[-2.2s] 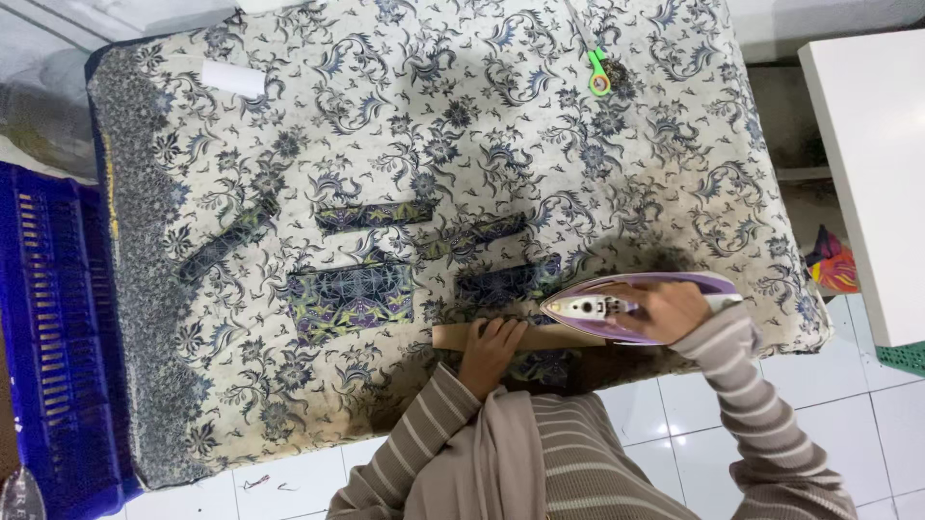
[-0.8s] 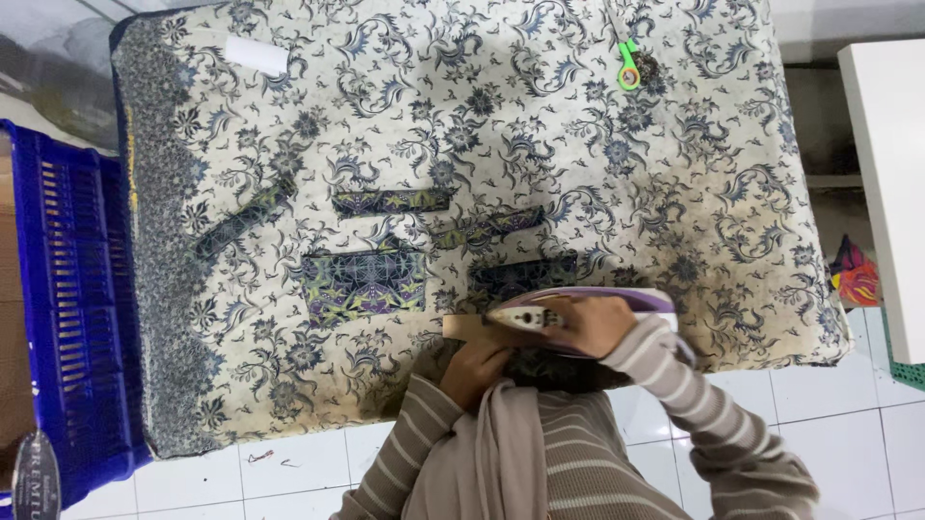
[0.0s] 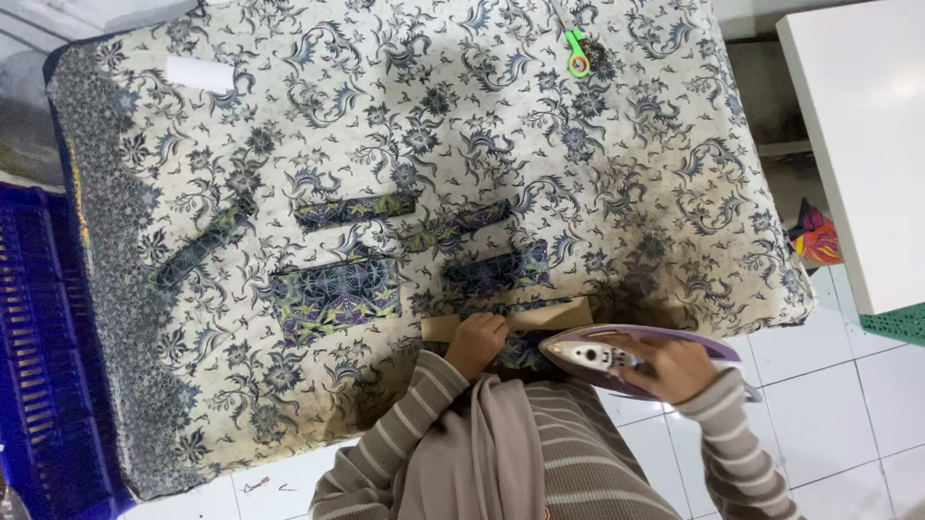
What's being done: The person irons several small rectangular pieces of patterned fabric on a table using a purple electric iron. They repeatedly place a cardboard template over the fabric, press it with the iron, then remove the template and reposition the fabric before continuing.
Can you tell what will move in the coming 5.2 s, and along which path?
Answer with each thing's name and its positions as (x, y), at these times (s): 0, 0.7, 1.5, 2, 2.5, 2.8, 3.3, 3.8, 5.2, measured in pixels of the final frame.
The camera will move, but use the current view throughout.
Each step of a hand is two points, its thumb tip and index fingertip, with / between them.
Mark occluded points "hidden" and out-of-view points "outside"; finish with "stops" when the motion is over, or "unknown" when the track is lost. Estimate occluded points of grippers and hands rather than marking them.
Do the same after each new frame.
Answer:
purple and white electric iron: (639, 360) (575, 352) (557, 350) (550, 348) (660, 237) (685, 239) (683, 254) (675, 255) (675, 255)
tan cardboard template strip: (509, 321) (507, 322) (506, 320) (502, 318) (514, 323) (520, 328) (400, 327) (324, 337) (342, 336)
dark patterned fabric piece: (509, 341) (485, 315) (488, 324) (488, 324) (488, 324) (488, 324) (488, 324) (502, 323) (509, 313)
left hand: (500, 333)/(499, 331) (473, 343)/(467, 335) (454, 338)/(451, 333) (418, 325)/(415, 317) (445, 338)/(440, 322) (441, 340)/(440, 332) (329, 372)/(324, 368) (282, 396)/(269, 393) (473, 309)/(467, 305)
right hand: (615, 376)/(610, 337) (544, 381)/(532, 340) (520, 378)/(522, 333) (509, 370)/(505, 334) (696, 267)/(716, 236) (708, 275)/(740, 234) (685, 291)/(713, 284) (557, 303)/(555, 297) (546, 285)/(544, 277)

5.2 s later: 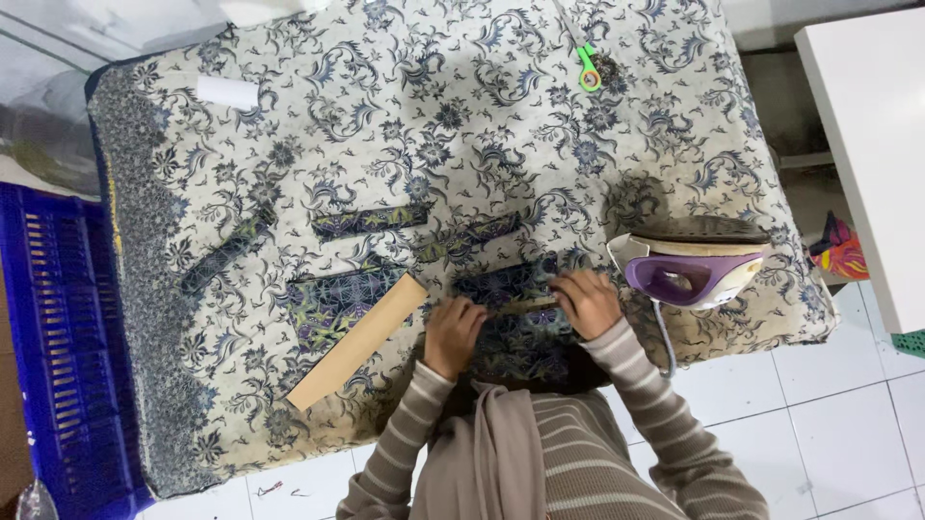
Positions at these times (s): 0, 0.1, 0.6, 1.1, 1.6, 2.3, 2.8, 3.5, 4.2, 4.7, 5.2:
purple and white electric iron: (691, 270) (691, 270) (691, 270) (691, 270) (691, 270) (691, 270) (691, 270) (691, 270) (691, 270) (687, 268) (661, 277)
left hand: (485, 317)/(480, 314) (485, 312)/(482, 308) (481, 295)/(477, 293) (483, 287)/(478, 283) (479, 284)/(469, 271) (518, 285)/(513, 263) (514, 278)/(511, 272) (508, 287)/(496, 266) (528, 303)/(536, 280) (537, 315)/(540, 282) (537, 307)/(539, 279)
right hand: (559, 295)/(557, 287) (552, 294)/(548, 290) (552, 288)/(549, 281) (552, 275)/(550, 270) (553, 267)/(554, 257) (550, 273)/(551, 261) (554, 272)/(550, 263) (547, 270)/(551, 267) (547, 268)/(554, 260) (676, 312)/(724, 313) (663, 303)/(670, 261)

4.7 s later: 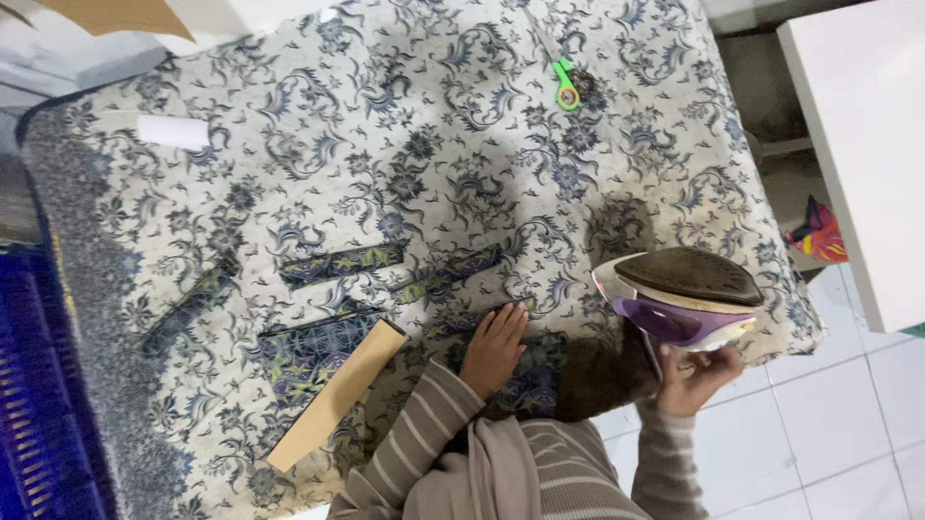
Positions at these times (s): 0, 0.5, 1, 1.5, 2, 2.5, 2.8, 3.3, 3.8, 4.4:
purple and white electric iron: (681, 300) (654, 320) (614, 308) (589, 307) (571, 310) (548, 311) (537, 312) (540, 322) (575, 317) (577, 320)
dark patterned fabric piece: (480, 321) (478, 323) (469, 323) (475, 320) (472, 325) (459, 330) (452, 333) (452, 334) (469, 324) (477, 326)
left hand: (525, 347)/(527, 313) (525, 341)/(525, 311) (512, 350)/(501, 318) (468, 324)/(460, 315) (459, 328)/(445, 324) (442, 331)/(430, 329) (437, 332)/(429, 332) (438, 331)/(430, 333) (462, 331)/(443, 320) (469, 326)/(455, 325)
right hand: (668, 346)/(718, 348) (656, 347)/(663, 301) (613, 332)/(600, 300) (589, 330)/(561, 293) (567, 332)/(543, 300) (545, 345)/(523, 315) (533, 354)/(505, 322) (543, 359)/(513, 323) (584, 355)/(555, 324) (581, 355)/(554, 313)

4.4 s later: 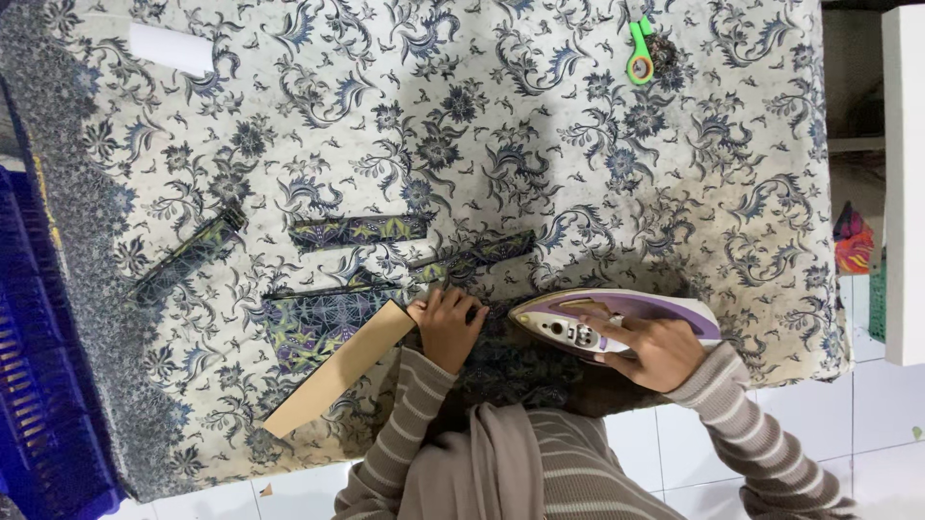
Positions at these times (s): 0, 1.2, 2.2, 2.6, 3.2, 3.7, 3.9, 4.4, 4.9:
purple and white electric iron: (611, 329) (556, 317) (597, 273) (717, 258) (708, 255) stops
dark patterned fabric piece: (493, 309) (457, 312) (480, 301) (513, 303) (518, 317) (506, 302) (490, 253) stops
dark patterned fabric piece: (520, 360) (520, 360) (520, 360) (520, 360) (520, 360) (520, 360) (520, 360) (530, 351) (540, 341)
left hand: (485, 309)/(470, 306) (445, 314)/(438, 318) (426, 312)/(424, 301) (507, 309)/(502, 292) (497, 326)/(490, 309) (458, 325)/(459, 310) (445, 274)/(448, 256) (504, 357)/(497, 331) (500, 351)/(501, 336)
right hand: (604, 361)/(583, 313) (542, 350)/(525, 307) (621, 309)/(621, 272) (756, 298)/(756, 243) (553, 316)/(554, 303) (555, 295)/(545, 287) (539, 243)/(530, 225) (564, 312)/(555, 303) (571, 333)/(564, 324)

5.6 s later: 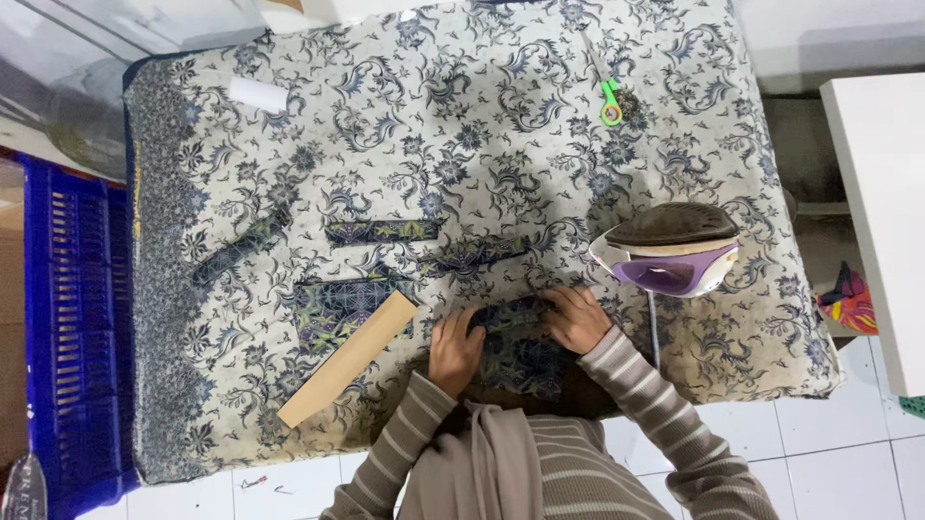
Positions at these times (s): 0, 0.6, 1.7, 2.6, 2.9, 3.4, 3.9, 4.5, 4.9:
purple and white electric iron: (668, 251) (668, 251) (668, 251) (666, 269) (632, 347) (613, 341) (608, 327) (602, 324) (592, 316)
dark patterned fabric piece: (516, 316) (509, 316) (511, 311) (494, 308) (497, 307) (501, 304) (505, 303) (497, 305) (491, 310)
left hand: (480, 336)/(478, 328) (471, 319)/(469, 316) (523, 343)/(529, 314) (535, 341)/(538, 309) (530, 345)/(540, 326) (507, 318)/(499, 311) (507, 316)/(499, 312) (499, 320)/(484, 311) (481, 326)/(466, 325)
right hand: (551, 323)/(549, 314) (547, 310)/(550, 305) (552, 304)/(563, 298) (666, 298)/(694, 278) (638, 360)/(641, 318) (604, 350)/(607, 317) (594, 345)/(595, 310) (589, 347)/(587, 310) (578, 340)/(572, 303)

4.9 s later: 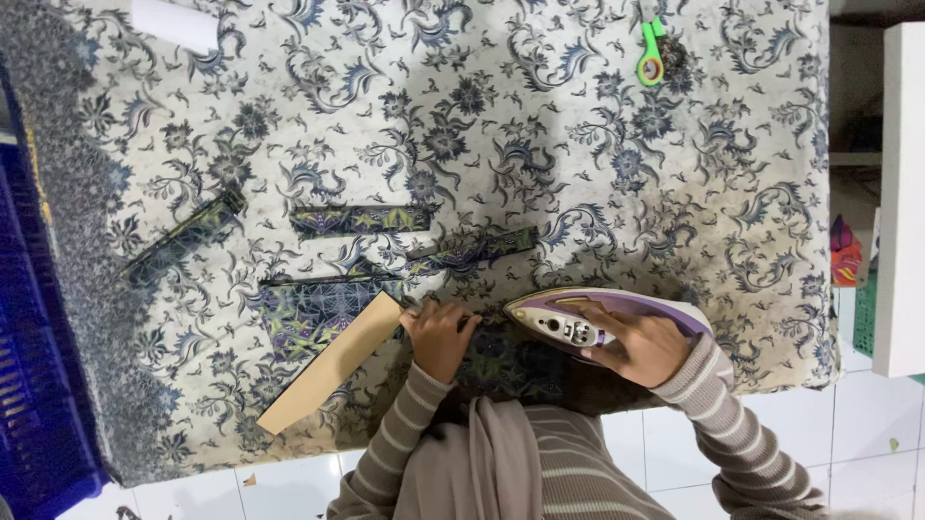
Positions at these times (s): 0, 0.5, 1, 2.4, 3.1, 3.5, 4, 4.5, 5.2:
purple and white electric iron: (607, 328) (598, 328) (593, 327) (521, 311) (679, 254) (702, 281) (708, 275) stops
tan cardboard template strip: (331, 363) (331, 363) (331, 363) (331, 363) (331, 363) (331, 363) (331, 363) (331, 363) (434, 351)
dark patterned fabric piece: (491, 312) (487, 315) (479, 317) (423, 312) (500, 289) (473, 249) (470, 238) stops
dark patterned fabric piece: (512, 367) (512, 367) (512, 367) (512, 367) (512, 367) (512, 367) (522, 363) (506, 347) (505, 336)
left hand: (477, 319)/(460, 318) (476, 317)/(462, 318) (460, 321)/(445, 317) (412, 310)/(407, 309) (492, 317)/(492, 294) (465, 259)/(459, 245) (503, 348)/(505, 327) (463, 329)/(455, 309) (484, 356)/(468, 327)
right hand: (589, 355)/(584, 308) (581, 362)/(575, 318) (573, 357)/(569, 308) (491, 345)/(477, 300) (738, 287)/(726, 270) (751, 308)/(750, 281) (745, 321)/(736, 302) (541, 336)/(559, 309) (490, 388)/(493, 349)

